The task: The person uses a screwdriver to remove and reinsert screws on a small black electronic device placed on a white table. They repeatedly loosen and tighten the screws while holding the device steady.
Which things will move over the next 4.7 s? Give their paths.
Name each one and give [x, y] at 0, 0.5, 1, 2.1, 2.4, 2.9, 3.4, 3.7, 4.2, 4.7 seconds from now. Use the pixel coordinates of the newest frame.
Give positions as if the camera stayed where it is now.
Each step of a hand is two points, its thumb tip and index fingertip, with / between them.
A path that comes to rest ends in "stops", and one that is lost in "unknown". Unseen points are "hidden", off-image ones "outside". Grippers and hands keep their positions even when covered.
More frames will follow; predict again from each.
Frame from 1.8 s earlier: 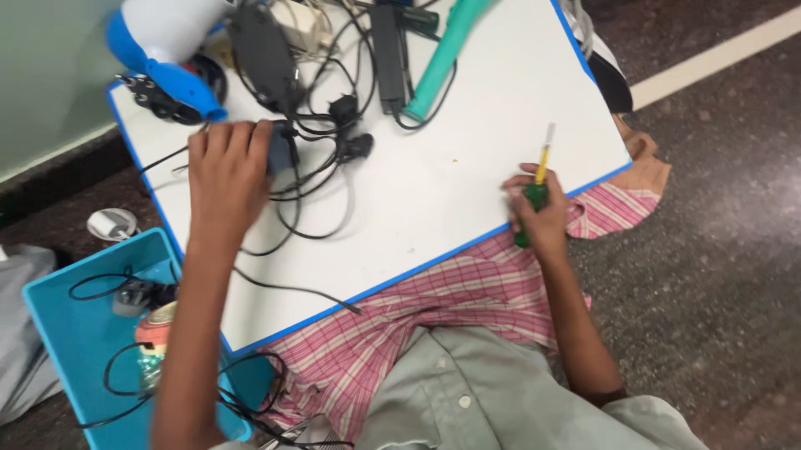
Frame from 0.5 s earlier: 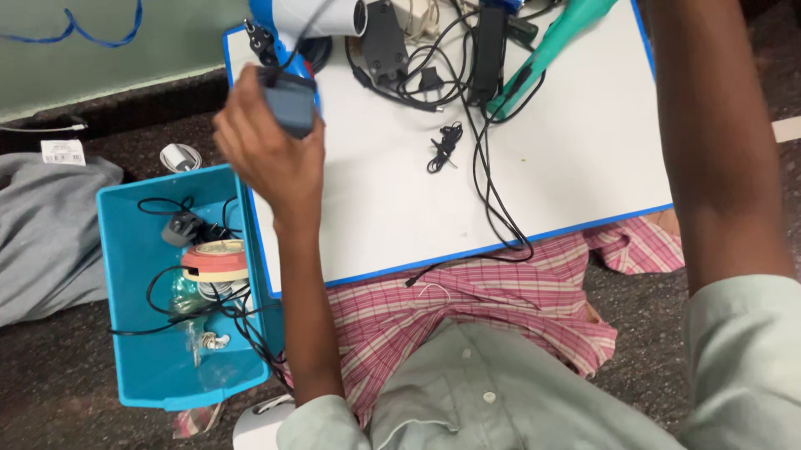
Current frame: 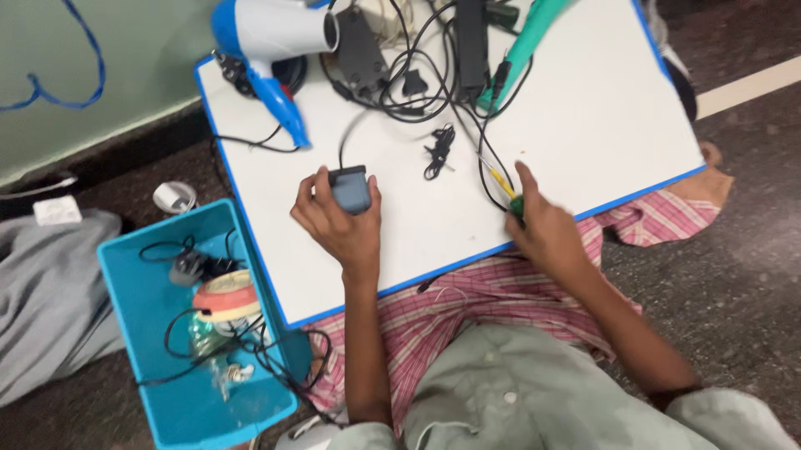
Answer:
small black electronic device with cable: [349, 190] [389, 201] [372, 209] [392, 226] [390, 227] [393, 224] [392, 231] [390, 231] stops
green-handled screwdriver: [516, 205] [508, 206] [495, 207] [469, 222] [464, 214] [458, 194] [429, 187] [435, 187] [471, 191] [433, 235]
small silver screw: hidden hidden [410, 212] [387, 200] [386, 200] [390, 198] [398, 208] [398, 208] [397, 209] [378, 216]
left hand: [370, 185]/[326, 172] [413, 239]/[397, 239] [389, 220]/[329, 198] [409, 243]/[374, 196] [409, 242]/[374, 195] [408, 246]/[378, 198] [397, 257]/[383, 206] [393, 258]/[385, 204] [394, 258]/[381, 206] [410, 244]/[368, 220]
right hand: [518, 229]/[535, 177] [528, 51]/[501, 7] [478, 207]/[456, 197] [422, 208]/[412, 203] [414, 205]/[404, 202] [407, 202]/[403, 197] [411, 214]/[411, 208] [422, 214]/[423, 204] [415, 200]/[415, 206] [389, 222]/[391, 220]

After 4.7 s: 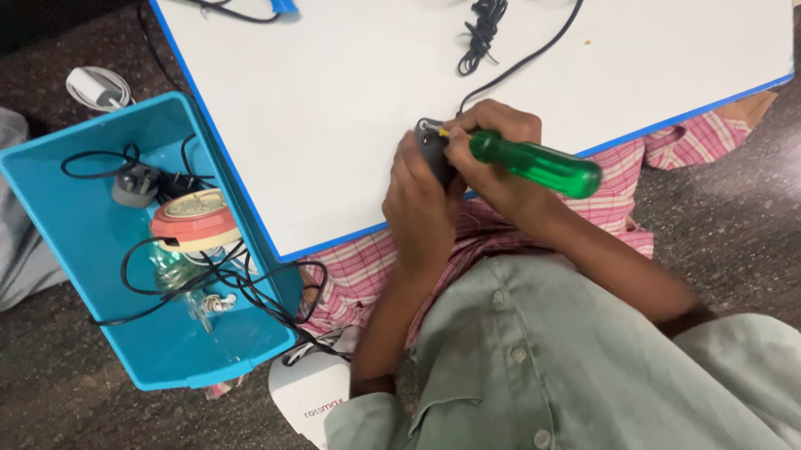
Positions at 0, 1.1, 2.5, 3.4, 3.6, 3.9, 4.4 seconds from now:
small black electronic device with cable: [434, 153] [438, 142] [385, 143] [410, 153] [406, 150] [403, 147] [401, 144]
green-handled screwdriver: [513, 156] [525, 80] [553, 164] [555, 183] [542, 163] [542, 144] [571, 182]
small silver screw: [423, 125] hidden [430, 159] [452, 173] [447, 169] [443, 164] [444, 162]
left hand: [465, 165]/[410, 131] [431, 172]/[436, 103] [386, 147]/[379, 107] [389, 145]/[402, 114] [384, 143]/[399, 111] [381, 140]/[397, 110] [377, 141]/[393, 108]
right hand: [451, 135]/[451, 133] [493, 132]/[488, 118] [477, 159]/[470, 162] [488, 187]/[486, 183] [508, 185]/[493, 178] [511, 173]/[494, 166] [521, 161]/[498, 155]

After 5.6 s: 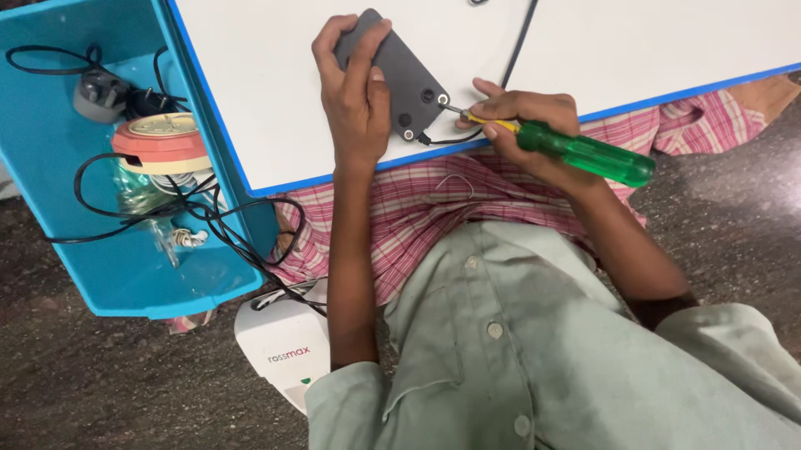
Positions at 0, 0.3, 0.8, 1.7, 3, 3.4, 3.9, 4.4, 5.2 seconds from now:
small black electronic device with cable: [398, 77] [397, 70] [395, 70] [354, 33] [349, 38] [343, 37] [351, 80] [351, 82] [330, 76]
green-handled screwdriver: [557, 144] [560, 135] [519, 89] [469, 44] [416, 50] [414, 30] [464, 27] [463, 55] [405, 67]
small silver screw: [443, 99] [443, 93] [424, 91] hidden hidden hidden [388, 73] [391, 86] [389, 85]
left hand: [374, 66]/[384, 26] [376, 61]/[385, 20] [374, 70]/[389, 33] [415, 79]/[416, 70] [406, 68]/[407, 49] [404, 69]/[403, 39] [389, 100]/[357, 47] [391, 108]/[385, 80] [404, 97]/[395, 68]
right hand: [487, 121]/[477, 112] [488, 113]/[482, 107] [456, 102]/[452, 94] [435, 97]/outside unknown

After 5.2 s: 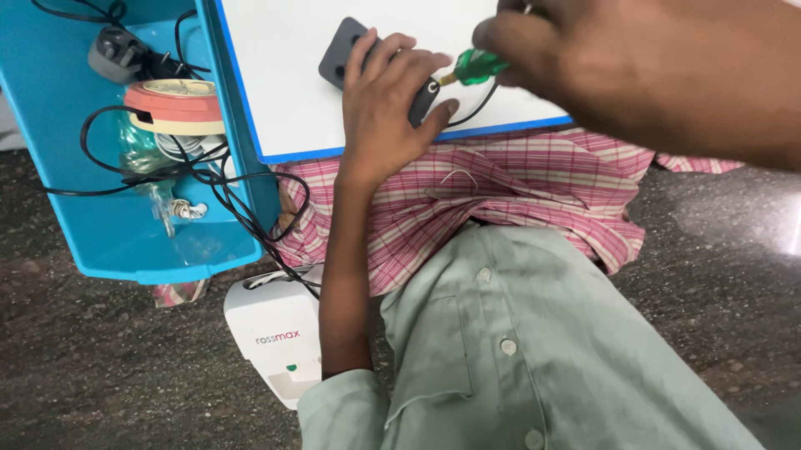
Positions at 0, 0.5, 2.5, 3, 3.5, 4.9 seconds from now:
green-handled screwdriver: [478, 65] [442, 70] [464, 39] [460, 53] [466, 45] hidden
left hand: [447, 100]/[442, 70] [435, 78]/[440, 74] [431, 72]/[425, 69] [430, 75]/[430, 70] [431, 76]/[426, 75] [407, 66]/[410, 57]
right hand: [512, 82]/[506, 41] [552, 44]/[547, 50] unknown

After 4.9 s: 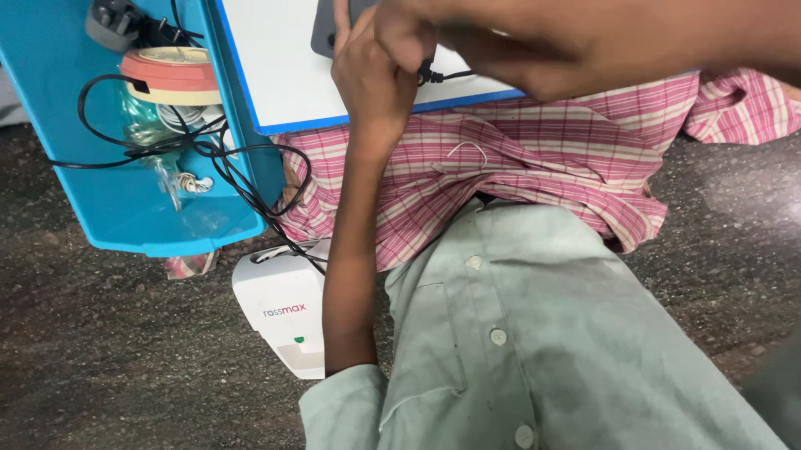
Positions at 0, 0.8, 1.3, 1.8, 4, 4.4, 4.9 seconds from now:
left hand: [412, 30]/[416, 20] [429, 27]/[425, 26] [429, 31]/[423, 29] [426, 39]/[426, 33] [414, 50]/[420, 33] [424, 49]/[428, 33] [426, 50]/[425, 38]
right hand: [480, 69]/[457, 40] [508, 45]/[529, 34] [491, 42]/[524, 35] [471, 27]/[480, 10] [464, 62]/outside unknown

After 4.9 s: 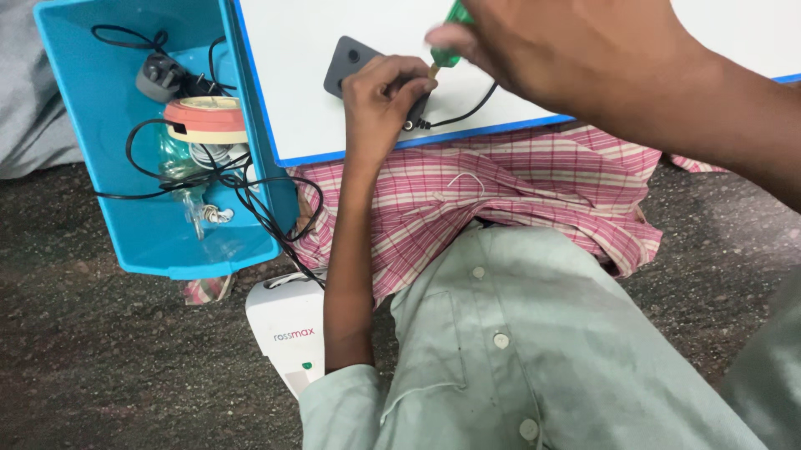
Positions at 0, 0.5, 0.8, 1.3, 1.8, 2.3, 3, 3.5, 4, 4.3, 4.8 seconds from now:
small black electronic device with cable: [373, 79] [371, 79] [378, 80] [383, 78] [379, 78] [410, 85] [418, 85] [421, 83] [420, 77] [402, 70] [405, 65]
green-handled screwdriver: [449, 45] [408, 112] [375, 11] [375, 3] outside outside [553, 118] [549, 111] [545, 77] [486, 93] [498, 99]
small silver screw: hidden hidden hidden [430, 49] [438, 22] outside stops
left hand: [427, 84]/[426, 74] [426, 83]/[427, 72] [420, 70]/[411, 65] [418, 52]/[409, 44] [414, 51]/[414, 48] [421, 120]/[431, 39] [423, 115]/[408, 50] [427, 113]/[408, 49] [423, 111]/[411, 38] [398, 76]/[435, 37] [367, 85]/[393, 3]

